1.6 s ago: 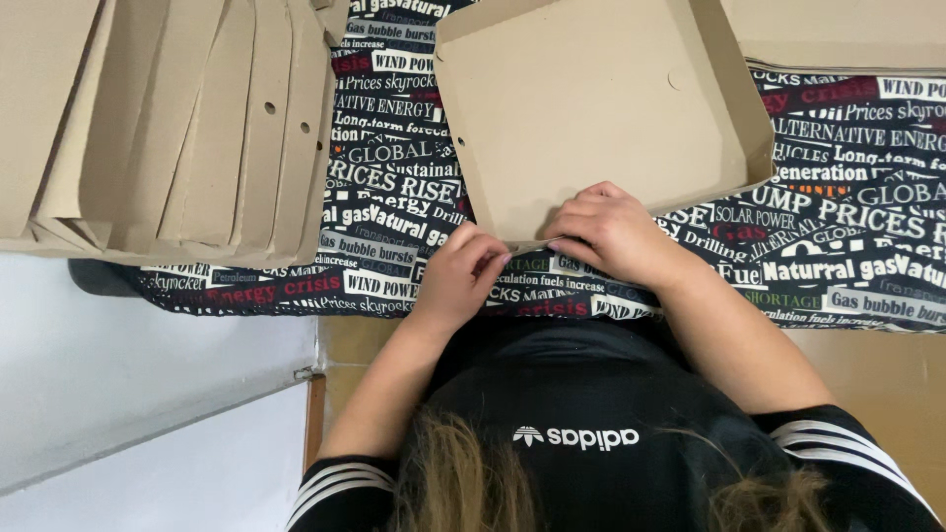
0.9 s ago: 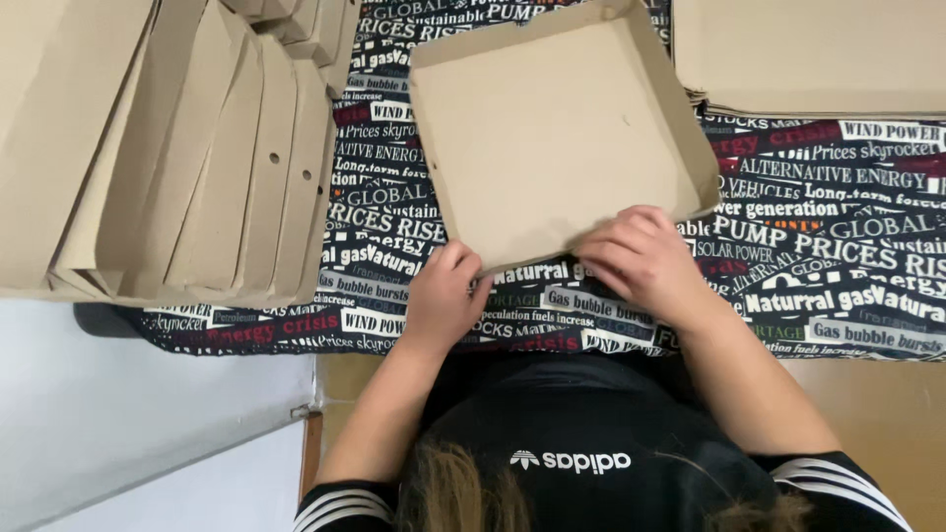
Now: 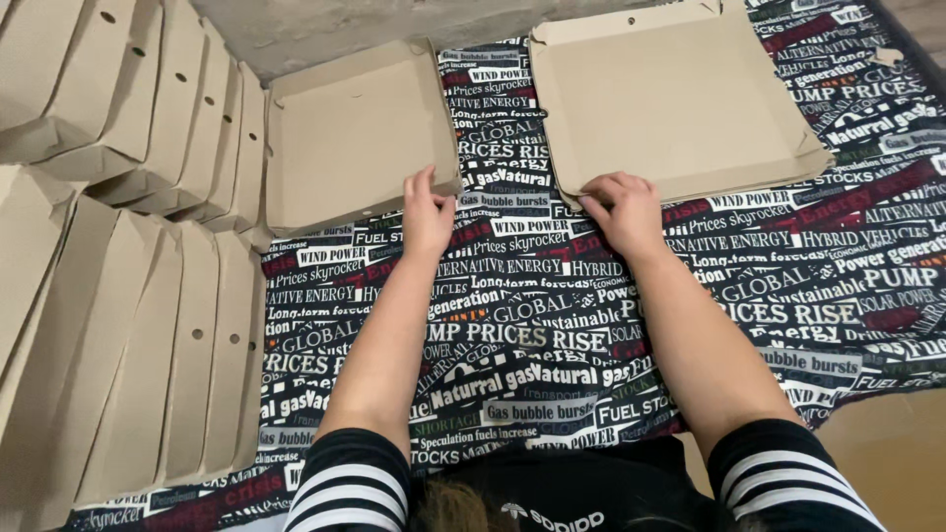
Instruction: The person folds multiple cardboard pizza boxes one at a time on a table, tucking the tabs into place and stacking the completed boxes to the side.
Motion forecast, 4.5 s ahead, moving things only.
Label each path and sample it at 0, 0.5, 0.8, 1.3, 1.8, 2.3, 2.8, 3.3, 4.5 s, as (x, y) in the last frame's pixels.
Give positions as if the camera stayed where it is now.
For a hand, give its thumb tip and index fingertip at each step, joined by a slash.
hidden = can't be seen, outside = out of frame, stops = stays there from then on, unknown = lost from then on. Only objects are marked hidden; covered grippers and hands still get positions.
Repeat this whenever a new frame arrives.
cardboard pizza box base: (673, 103) (631, 187) (597, 269) (596, 266) (655, 167) (666, 106) (666, 102) (664, 103) (678, 110)
left hand: (454, 204)/(438, 174) (501, 282)/(512, 243) (510, 350)/(513, 346) (515, 346)/(516, 342) (558, 270)/(566, 250) (573, 214)/(576, 200) (576, 223)/(579, 201) (574, 225)/(582, 195) (591, 238)/(590, 195)
right hand: (580, 202)/(582, 191) (533, 273)/(532, 268) (540, 361)/(538, 350) (551, 356)/(549, 350) (602, 256)/(604, 253) (610, 213)/(612, 207) (605, 200)/(602, 194) (595, 208)/(599, 203) (591, 207)/(603, 208)

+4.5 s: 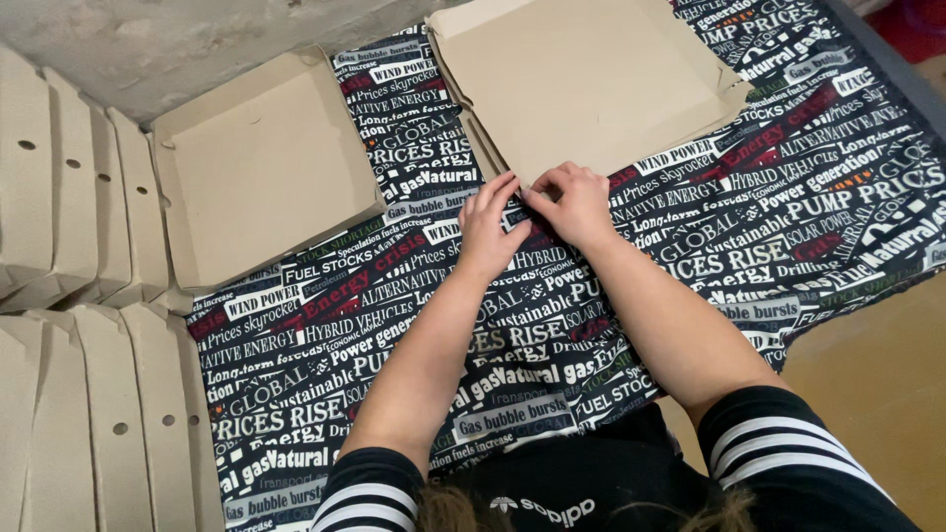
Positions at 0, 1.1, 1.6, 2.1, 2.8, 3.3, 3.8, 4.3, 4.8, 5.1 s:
cardboard pizza box base: (584, 81) (580, 86) (585, 84) (607, 53) (539, 253) (536, 286) (538, 297) (535, 285) (493, 312) (494, 301)
left hand: (529, 225)/(519, 181) (510, 218)/(508, 189) (520, 227)/(522, 179) (532, 223)/(524, 181) (477, 396)/(481, 393) (465, 417)/(463, 415) (475, 423)/(473, 405) (442, 407)/(437, 386) (409, 401)/(413, 389) (457, 445)/(466, 436)
right hand: (523, 194)/(535, 192) (522, 208)/(531, 193) (523, 199)/(533, 193) (598, 144)/(592, 146) (546, 363)/(543, 358) (516, 406)/(519, 399) (512, 421)/(511, 417) (573, 401)/(580, 399) (566, 453)/(539, 426) (532, 448)/(523, 424)

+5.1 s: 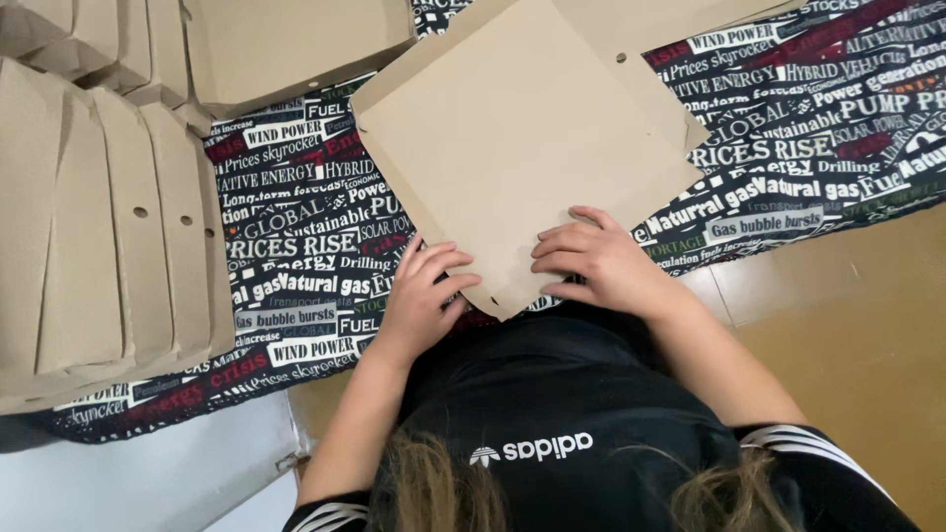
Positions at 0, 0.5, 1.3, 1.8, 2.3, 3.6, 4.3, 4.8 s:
cardboard pizza box base: (525, 145) (521, 135) (530, 144) (522, 156) (514, 188) (480, 171) (522, 202) (523, 163)
left hand: (466, 291)/(476, 281) (480, 295)/(470, 295) (489, 285)/(479, 265) (484, 270)/(497, 264) (442, 290)/(442, 300) (404, 283)/(409, 265) (491, 336)/(491, 336) (471, 323)/(468, 310)
right hand: (540, 293)/(535, 271) (508, 268)/(517, 260) (499, 282)/(504, 275) (531, 279)/(533, 275) (639, 275)/(611, 249) (530, 330)/(548, 325) (607, 317)/(594, 303) (516, 290)/(523, 281)

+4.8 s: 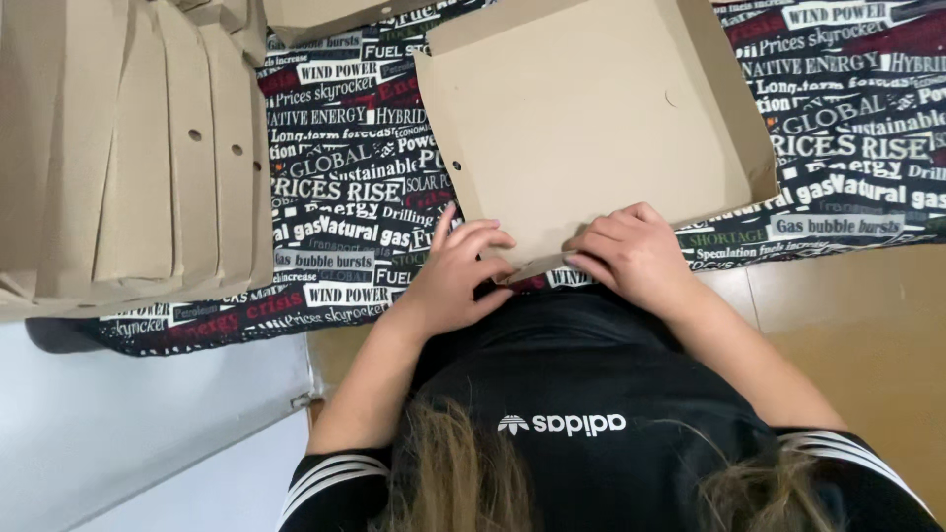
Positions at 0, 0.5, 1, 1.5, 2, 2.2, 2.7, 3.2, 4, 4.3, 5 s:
cardboard pizza box lid: (340, 12) (340, 12) (340, 12) (340, 12) (340, 12) (340, 12) (340, 12) outside (623, 11) (603, 158) (579, 143)
cardboard pizza box base: (591, 126) (577, 129) (583, 131) (579, 132) (588, 118) (589, 120) (586, 126) (574, 150) (590, 247) (590, 247) (569, 155)
left hand: (508, 287)/(507, 274) (487, 276)/(486, 274) (502, 270)/(501, 269) (491, 263)/(490, 260) (516, 267)/(514, 263) (511, 270)/(515, 253) (479, 237)/(478, 225) (394, 26)/(394, 10) (349, 73)/(353, 63) (412, 189)/(412, 170) (492, 274)/(431, 173)
right hand: (563, 259)/(570, 251) (539, 254)/(546, 253) (536, 263)/(542, 262) (538, 261)/(542, 259) (536, 262)/(541, 258) (536, 265)/(542, 261) (559, 267)/(565, 265) (583, 299)/(584, 274) (839, 219)/(907, 105) (809, 230)/(801, 183) (740, 212)/(751, 188)

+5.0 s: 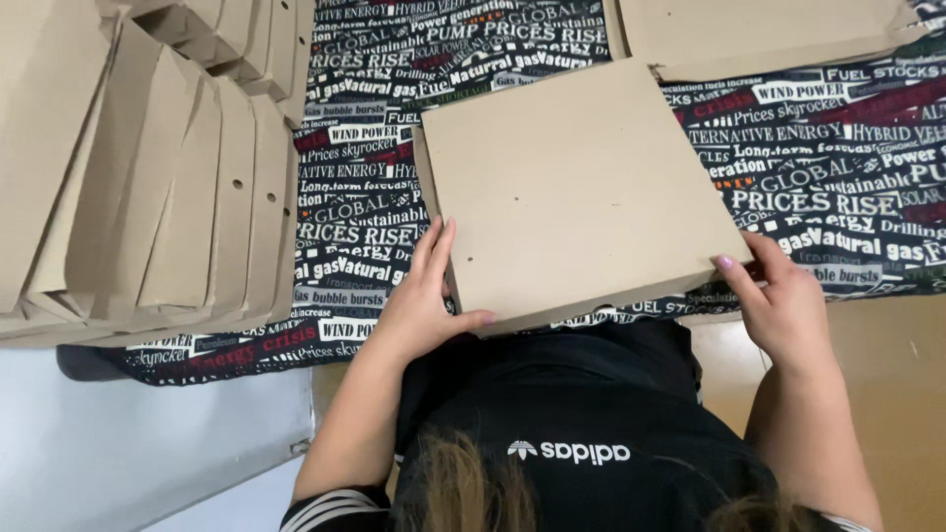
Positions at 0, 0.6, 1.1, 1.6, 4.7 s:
cardboard pizza box lid: (569, 195) (575, 172) (564, 168) (549, 151) (17, 76)
cardboard pizza box base: (565, 207) (567, 184) (557, 179) (544, 164) hidden
cardboard box blank with dark specks: (761, 33) (761, 33) (761, 33) (761, 33) outside
left hand: (494, 312)/(442, 221) (496, 294)/(453, 229) (500, 287)/(478, 237) (502, 272)/(491, 233) (253, 310)/(185, 298)
right hand: (725, 261)/(735, 239) (715, 239)/(725, 209) (685, 249)/(716, 225) (675, 251)/(676, 217) (668, 45)/(671, 38)

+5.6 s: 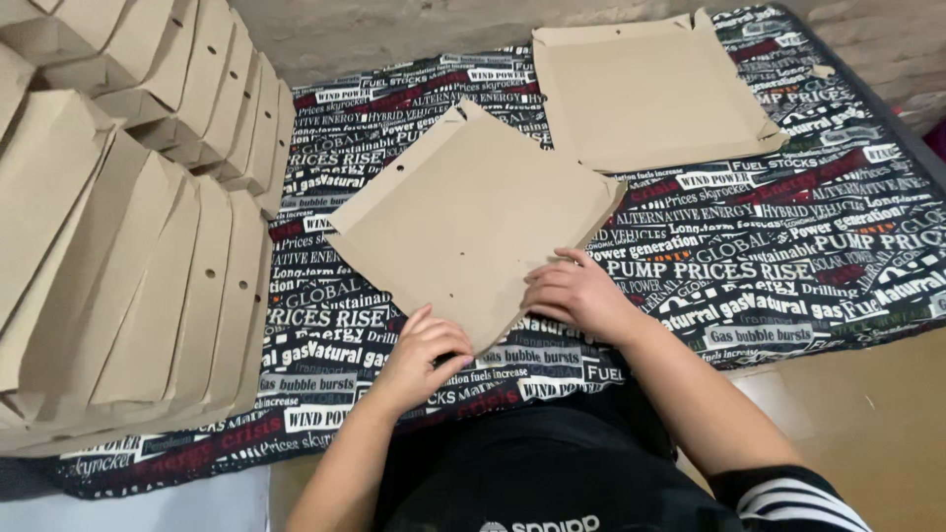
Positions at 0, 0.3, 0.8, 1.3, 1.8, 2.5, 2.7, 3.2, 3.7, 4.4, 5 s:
cardboard box blank with dark specks: (473, 229) (471, 226) (473, 222) (479, 220) (472, 245) (424, 262) (417, 256) (463, 237) (503, 219) (491, 220) (491, 219)
left hand: (470, 357)/(470, 354) (458, 367)/(456, 365) (453, 349)/(447, 351) (458, 345)/(453, 346) (401, 355)/(400, 352) (467, 377)/(468, 377) (443, 376)/(445, 376) (429, 362)/(432, 366) (429, 347)/(426, 346) (427, 333)/(424, 338) (430, 333)/(429, 337)
right hand: (525, 312)/(523, 303) (506, 294)/(515, 290) (504, 313)/(510, 308) (497, 319)/(503, 314) (544, 332)/(543, 315) (518, 356)/(501, 321) (501, 338)/(504, 334) (473, 326)/(480, 323) (476, 316)/(486, 315) (472, 326)/(475, 320) (463, 329)/(466, 324)

